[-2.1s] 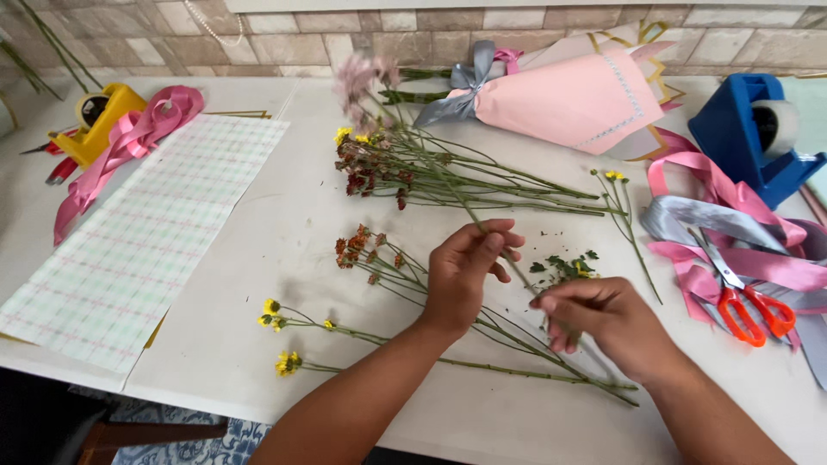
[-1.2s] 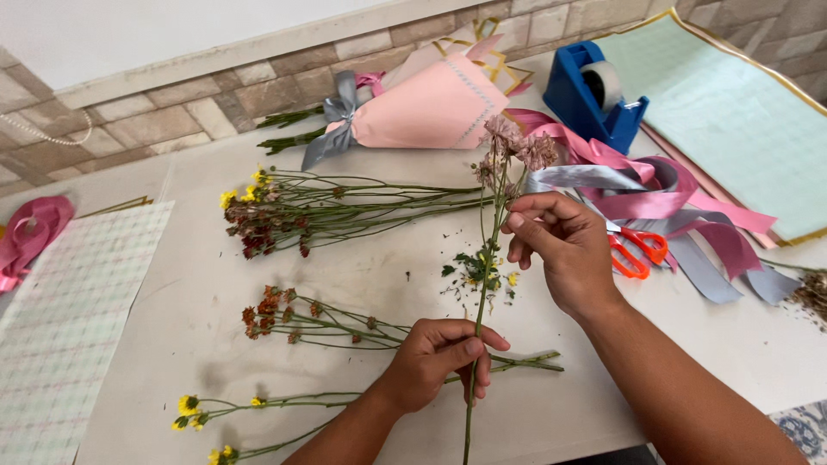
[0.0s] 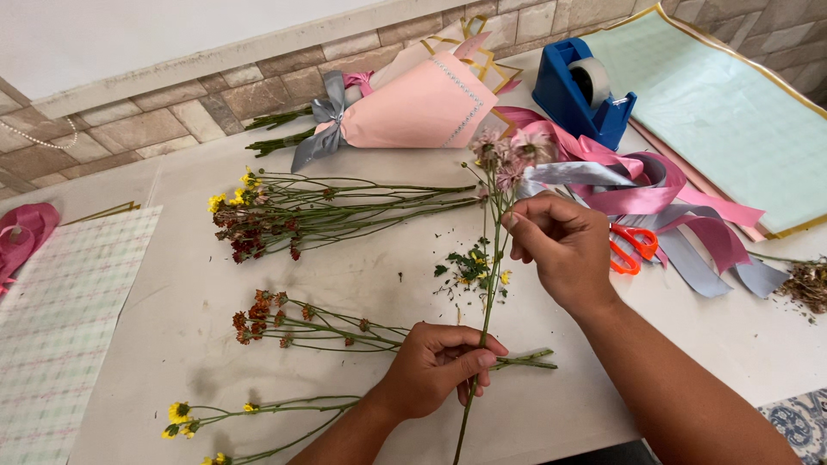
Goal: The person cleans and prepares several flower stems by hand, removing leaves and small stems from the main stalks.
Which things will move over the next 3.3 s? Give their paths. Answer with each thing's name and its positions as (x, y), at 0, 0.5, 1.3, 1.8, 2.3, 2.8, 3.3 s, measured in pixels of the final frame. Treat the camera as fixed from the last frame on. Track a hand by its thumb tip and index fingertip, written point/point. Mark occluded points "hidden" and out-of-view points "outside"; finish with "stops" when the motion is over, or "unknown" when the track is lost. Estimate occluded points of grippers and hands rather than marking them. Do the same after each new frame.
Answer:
pale pink flower stem: (491, 287) (484, 292) (457, 288) (466, 285) (468, 286) (485, 292) (487, 294)
left hand: (493, 357)/(504, 355) (486, 348)/(499, 350) (457, 321)/(482, 334) (465, 328)/(489, 341) (466, 326)/(489, 344) (481, 339)/(498, 354) (483, 345)/(501, 357)
right hand: (506, 217)/(507, 223) (517, 228)/(513, 239) (476, 242)/(473, 239) (487, 233)/(485, 237) (515, 208)/(522, 213) (517, 205)/(517, 203) (522, 207)/(515, 217)

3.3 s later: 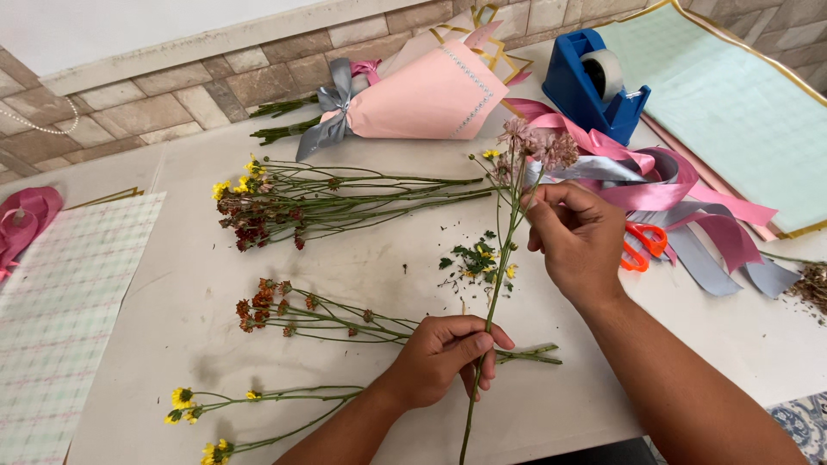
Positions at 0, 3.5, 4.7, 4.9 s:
pale pink flower stem: (496, 287) (454, 228) (429, 251) (456, 245)
right hand: (534, 199)/(527, 209) (459, 269)/(460, 272) (458, 265)/(459, 263) (462, 254)/(456, 253)

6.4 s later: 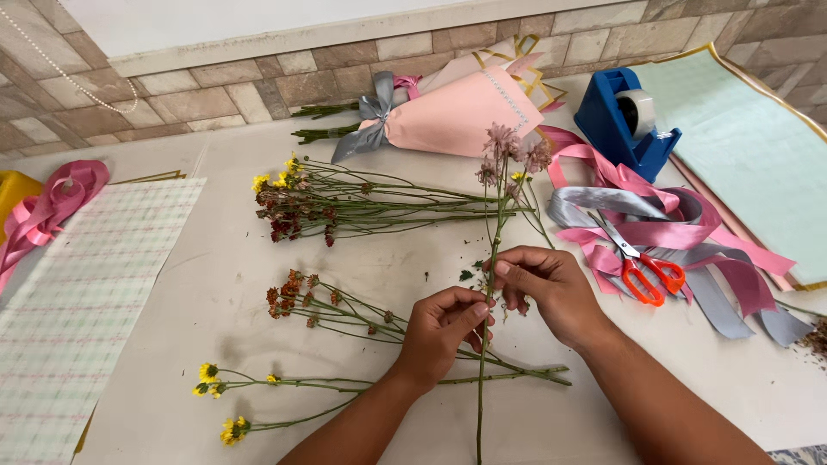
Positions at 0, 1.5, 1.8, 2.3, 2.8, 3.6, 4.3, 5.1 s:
pale pink flower stem: (491, 284) (433, 247) (423, 245) (425, 237) (391, 231) (376, 196) (391, 196) (391, 196)
rust-orange flower stem: (398, 332) (398, 332) (398, 332) (398, 332) (398, 332) (398, 332) (331, 298) (425, 252)
left hand: (485, 307)/(490, 308) (445, 275)/(445, 266) (440, 270)/(434, 263) (443, 274)/(444, 266) (409, 255)/(409, 249) (449, 293)/(455, 282) (427, 286)/(432, 286) (440, 271)/(447, 265)
right hand: (498, 266)/(488, 272) (466, 322)/(463, 319) (462, 329)/(457, 327) (468, 315)/(463, 319) (462, 348)/(457, 349) (476, 208)/(469, 195) (461, 320)/(465, 321) (463, 296)/(464, 296)

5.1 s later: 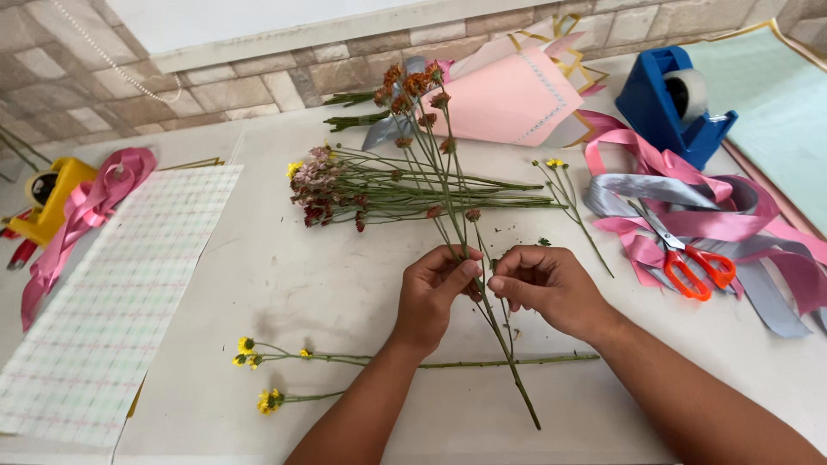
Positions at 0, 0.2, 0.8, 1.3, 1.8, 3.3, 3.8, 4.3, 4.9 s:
rust-orange flower stem: (459, 239) (459, 230) (507, 253) (521, 256) (516, 256) (531, 263) (533, 265) (544, 275) (554, 287)
left hand: (471, 260)/(477, 254) (468, 260)/(477, 255) (497, 293)/(505, 292) (505, 302)/(512, 295) (493, 288)/(510, 296) (518, 308)/(527, 298) (518, 309)/(527, 300) (528, 318)/(534, 308) (536, 332)/(538, 327)
right hand: (494, 286)/(494, 287) (503, 283)/(504, 281) (555, 222)/(558, 209) (559, 220)/(558, 207) (583, 223)/(569, 212) (571, 218)/(573, 207) (595, 205)/(601, 198) (604, 199)/(613, 188) (618, 180)/(627, 174)

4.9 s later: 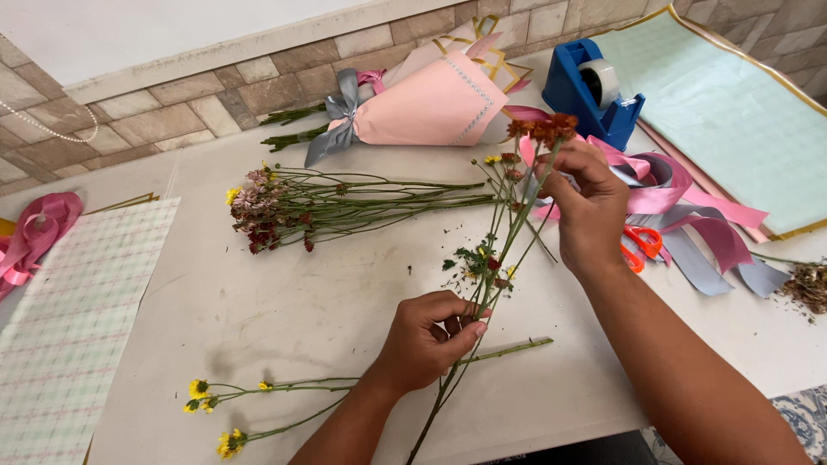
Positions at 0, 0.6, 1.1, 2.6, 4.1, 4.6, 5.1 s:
rust-orange flower stem: (488, 282) (494, 288) (495, 287) (427, 251) (386, 229) (370, 224) (382, 199)
left hand: (481, 326)/(483, 321) (486, 334)/(484, 330) (485, 336)/(487, 332) (432, 281)/(435, 268) (403, 263)/(403, 246) (386, 256)/(381, 233) (415, 274)/(403, 245)
right hand: (537, 170)/(543, 164) (530, 168)/(535, 157) (533, 168)/(537, 169) (525, 181)/(531, 209) (441, 276)/(431, 279) (441, 316)/(430, 297) (438, 293)/(429, 283)

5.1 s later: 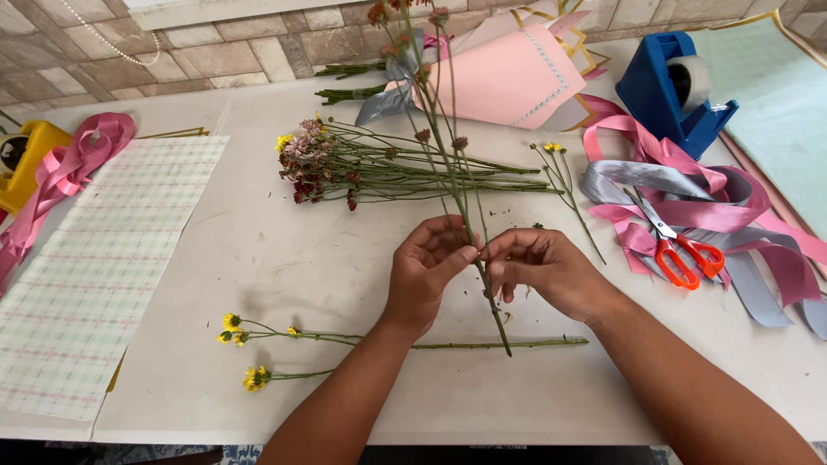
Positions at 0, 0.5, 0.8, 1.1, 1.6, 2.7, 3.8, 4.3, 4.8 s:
rust-orange flower stem: (450, 168) (413, 155) (416, 152) (409, 153) (431, 154) (414, 155) (388, 143) (385, 161) (392, 172)
left hand: (470, 251)/(460, 219) (450, 234)/(435, 204) (468, 244)/(456, 211) (463, 241)/(448, 209) (469, 248)/(466, 222) (461, 246)/(461, 220) (453, 238)/(453, 214) (474, 275)/(488, 263) (417, 225)/(420, 208)
right hand: (490, 274)/(481, 263) (485, 292)/(478, 284) (491, 289)/(486, 279) (494, 287)/(489, 276) (483, 299)/(480, 292) (486, 290)/(481, 294) (495, 267)/(482, 248) (504, 176)/(506, 168) (471, 354)/(469, 334)

